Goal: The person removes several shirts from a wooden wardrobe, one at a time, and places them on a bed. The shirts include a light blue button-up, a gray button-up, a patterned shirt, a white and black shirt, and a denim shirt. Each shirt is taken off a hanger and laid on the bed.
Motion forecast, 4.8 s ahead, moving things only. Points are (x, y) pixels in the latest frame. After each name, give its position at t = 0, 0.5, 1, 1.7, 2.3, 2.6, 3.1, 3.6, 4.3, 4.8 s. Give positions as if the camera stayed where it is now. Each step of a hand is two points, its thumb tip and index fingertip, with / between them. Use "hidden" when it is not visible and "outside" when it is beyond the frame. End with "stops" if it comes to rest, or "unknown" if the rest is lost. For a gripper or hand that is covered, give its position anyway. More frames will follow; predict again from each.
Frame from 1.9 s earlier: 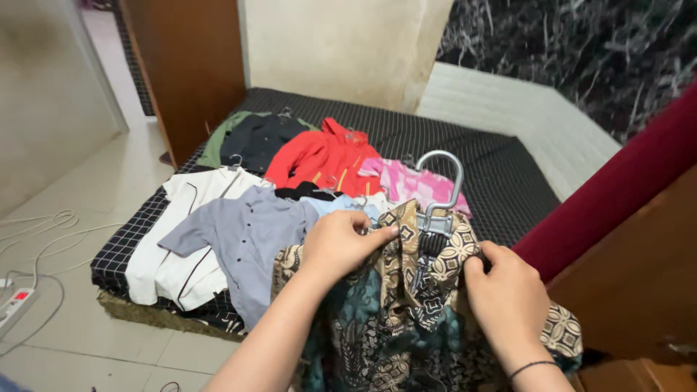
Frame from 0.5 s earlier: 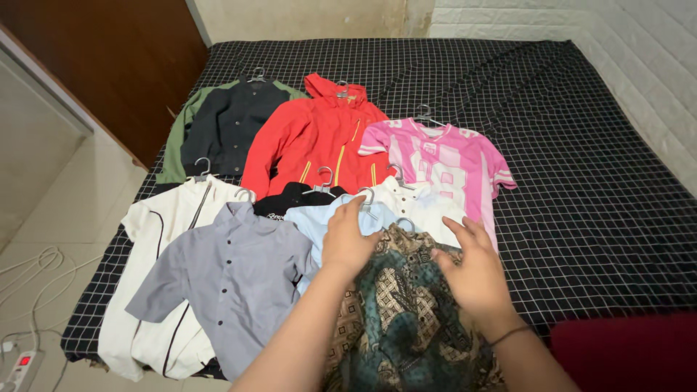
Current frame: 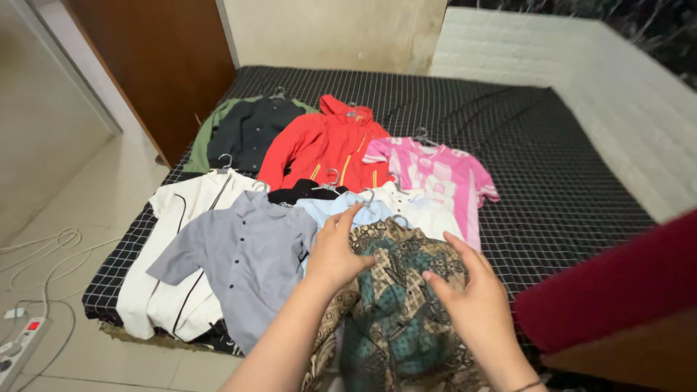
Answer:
left hand: (373, 262)/(359, 203) (391, 327)/(358, 233) outside/(627, 287) unknown
right hand: (424, 274)/(448, 236) outside/(548, 370) outside unknown

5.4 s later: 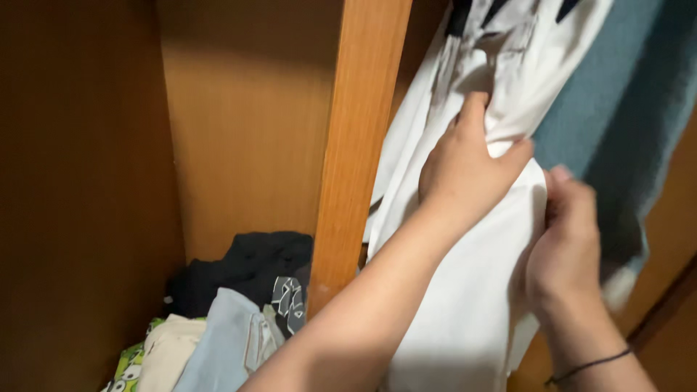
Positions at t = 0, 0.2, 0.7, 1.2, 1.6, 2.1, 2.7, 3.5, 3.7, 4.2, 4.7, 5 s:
white and black shirt on hanger: (479, 234) (480, 229) (462, 227) (471, 241) (517, 260) (570, 292) (580, 276) (562, 293) (559, 291) (550, 275) (572, 272) outside
left hand: (534, 139)/(487, 91) (506, 153)/(508, 92) (491, 158)/(504, 128) (519, 137)/(517, 111) (621, 109)/(582, 104) outside outside outside outside outside outside (602, 130)/(605, 153)
right hand: (556, 172)/(512, 168) (594, 97)/(566, 116) outside/(583, 2) (578, 42)/(571, 53) (578, 169)/(568, 153) (568, 221)/(562, 194) (573, 215)/(550, 191) (572, 223)/(548, 194) (572, 222)/(549, 188) (560, 226)/(539, 196) (549, 264)/(541, 221) (651, 267)/(621, 227)

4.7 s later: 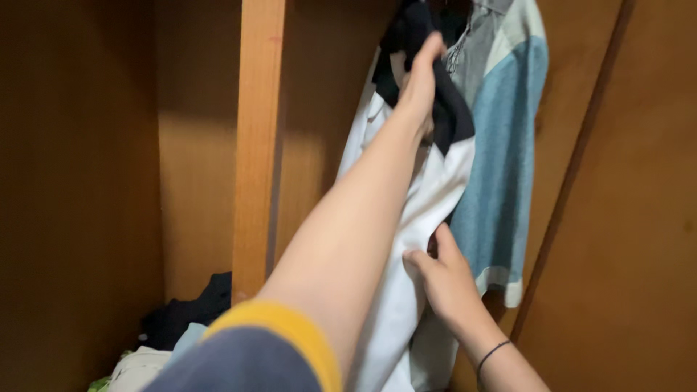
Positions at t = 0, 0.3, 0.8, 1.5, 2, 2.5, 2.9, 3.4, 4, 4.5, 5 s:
white and black shirt on hanger: (408, 245) (407, 326) (344, 331) outside outside hidden hidden hidden hidden hidden hidden
left hand: (438, 40)/(449, 59) (424, 156)/(437, 171) (412, 387)/(416, 356) (256, 355)/(296, 290) outside unknown
right hand: (415, 249)/(417, 223) (468, 243)/(463, 221) (394, 317)/(386, 302) outside unknown

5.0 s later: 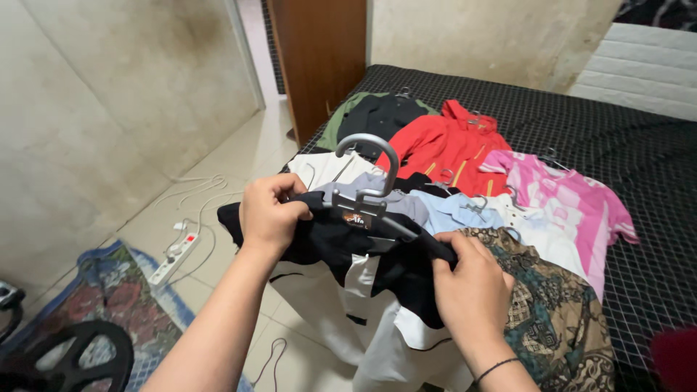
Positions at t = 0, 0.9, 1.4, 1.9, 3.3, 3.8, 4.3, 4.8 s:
white and black shirt on hanger: (359, 321) (408, 283) (424, 252) (426, 251) (419, 272) stops
left hand: (306, 213)/(300, 206) (383, 149)/(380, 141) (409, 136)/(407, 128) (421, 145)/(412, 132) (442, 205)/(422, 156) (484, 273)/(466, 206) (555, 333)/(545, 250) outside
right hand: (438, 257)/(438, 241) (494, 185)/(497, 173) (486, 164)/(489, 162) (480, 164)/(489, 147) (502, 227)/(544, 197) (556, 310)/(612, 284) outside outside

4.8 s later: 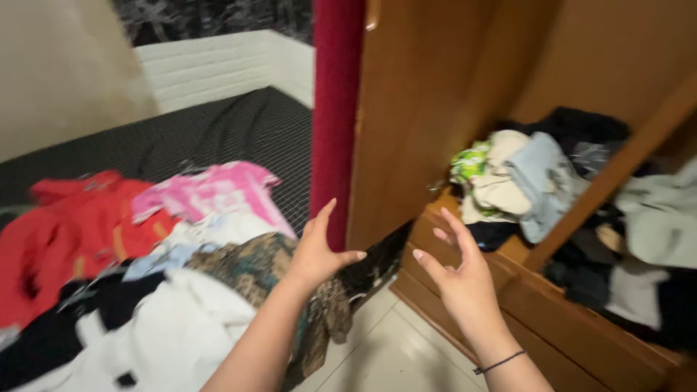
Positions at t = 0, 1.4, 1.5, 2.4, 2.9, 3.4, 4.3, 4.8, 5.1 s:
blue and pale gray denim shirt on hanger: (664, 218) (664, 218) (664, 218) (664, 218) (664, 218) (664, 218) (664, 218) outside outside
left hand: (363, 256)/(330, 197) (556, 259)/(566, 182) (566, 262)/(582, 185) outside outside outside outside outside outside
right hand: (419, 257)/(444, 214) (605, 290)/(674, 269) (627, 297)/(694, 278) outside outside outside outside outside outside

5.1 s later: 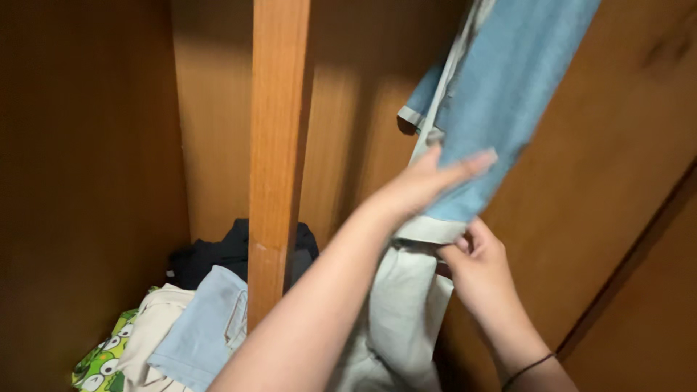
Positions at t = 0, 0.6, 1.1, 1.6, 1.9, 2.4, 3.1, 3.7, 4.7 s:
blue and pale gray denim shirt on hanger: (446, 191) (448, 187) (466, 162) (468, 168) (476, 174) (489, 175) (490, 168) (479, 171) (471, 159)
left hand: (479, 150)/(462, 115) (454, 174)/(449, 143) (493, 116)/(462, 91) (479, 129)/(472, 101) (480, 130)/(476, 103) (509, 141)/(499, 117) (489, 137)/(489, 109) (506, 90)/(469, 28) (524, 26)/outside
right hand: (440, 241)/(438, 215) (477, 155)/(557, 125) (466, 171)/(465, 167) (531, 42)/(527, 44) outside outside outside outside (529, 7)/outside

